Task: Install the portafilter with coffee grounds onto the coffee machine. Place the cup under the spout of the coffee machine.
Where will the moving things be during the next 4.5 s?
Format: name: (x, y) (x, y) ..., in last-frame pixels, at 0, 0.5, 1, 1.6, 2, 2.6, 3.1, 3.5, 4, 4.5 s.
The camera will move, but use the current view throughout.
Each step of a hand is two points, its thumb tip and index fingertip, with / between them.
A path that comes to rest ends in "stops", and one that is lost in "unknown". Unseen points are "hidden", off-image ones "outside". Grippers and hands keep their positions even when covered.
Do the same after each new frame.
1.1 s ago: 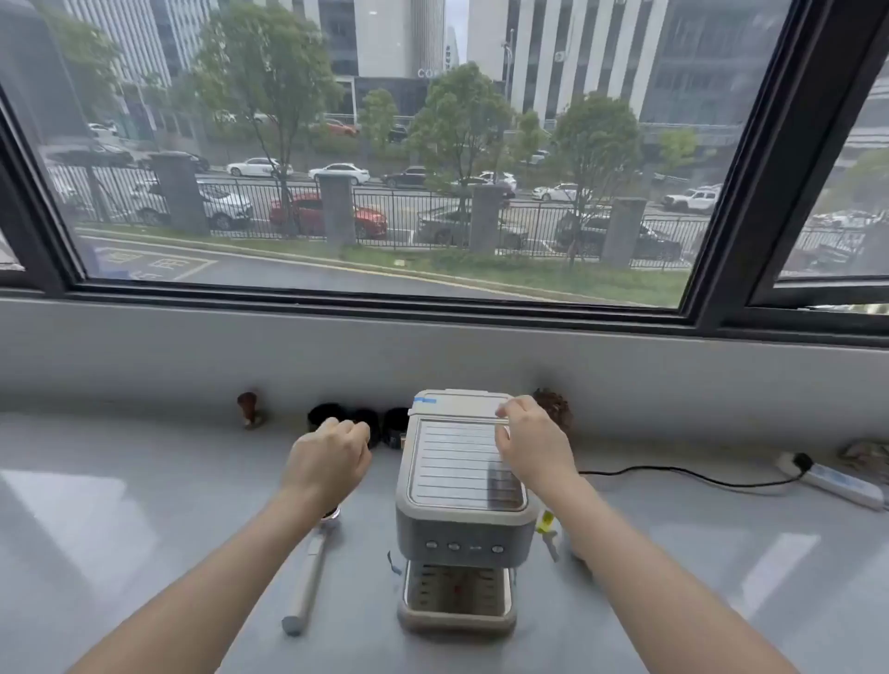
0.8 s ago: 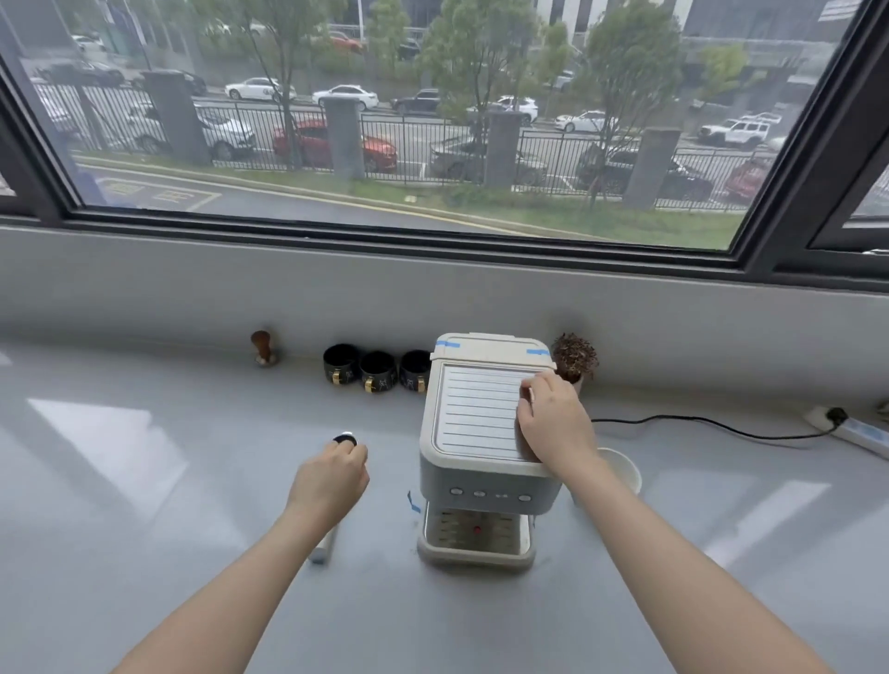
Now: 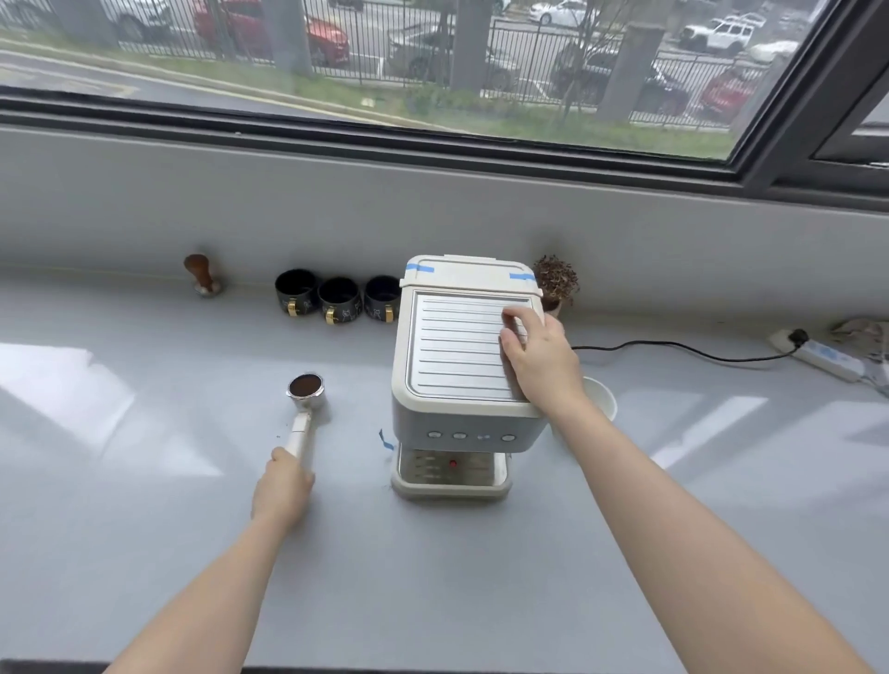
cream-handled portafilter with coffee grounds: (299, 434) (368, 514) (419, 489) (407, 465) (391, 456) (435, 475) (460, 474) (461, 473) (457, 492) (457, 492)
left hand: (292, 478)/(286, 476) (340, 564)/(333, 555) (402, 518)/(390, 516) (404, 477)/(398, 473) (389, 468)/(386, 460) (435, 502)/(430, 505) (475, 500)/(468, 522) (472, 498)/(470, 520) (382, 447)/(380, 436) (409, 379)/(421, 354)
right hand: (508, 327)/(506, 310) (514, 327)/(513, 303) (511, 326)/(511, 303) (510, 326)/(510, 302) (510, 325)/(511, 302) (509, 325)/(512, 302) (514, 326)/(515, 300) (516, 325)/(517, 299) (519, 326)/(519, 301) (577, 392)/(570, 369)

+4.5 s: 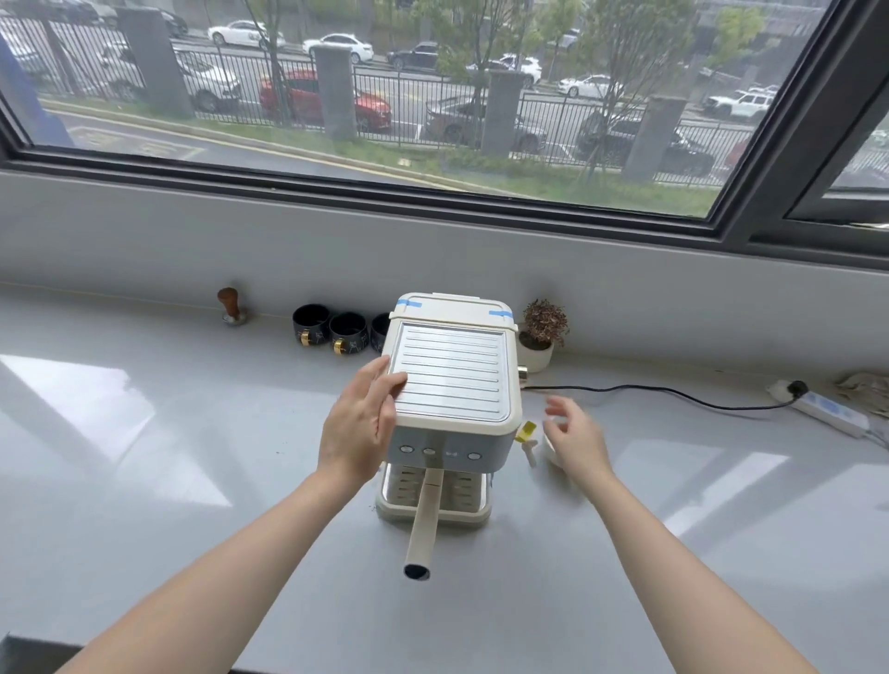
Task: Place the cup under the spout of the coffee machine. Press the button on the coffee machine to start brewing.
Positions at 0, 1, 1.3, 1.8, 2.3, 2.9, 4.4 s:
white cup: (563, 450) (569, 474) (529, 540) (444, 493) (432, 481) stops
right hand: (549, 420)/(545, 400) (582, 511)/(571, 524) (552, 583)/(544, 599) (472, 516)/(467, 535) (466, 489)/(459, 507) (490, 491)/(491, 486) (451, 450)/(491, 406)

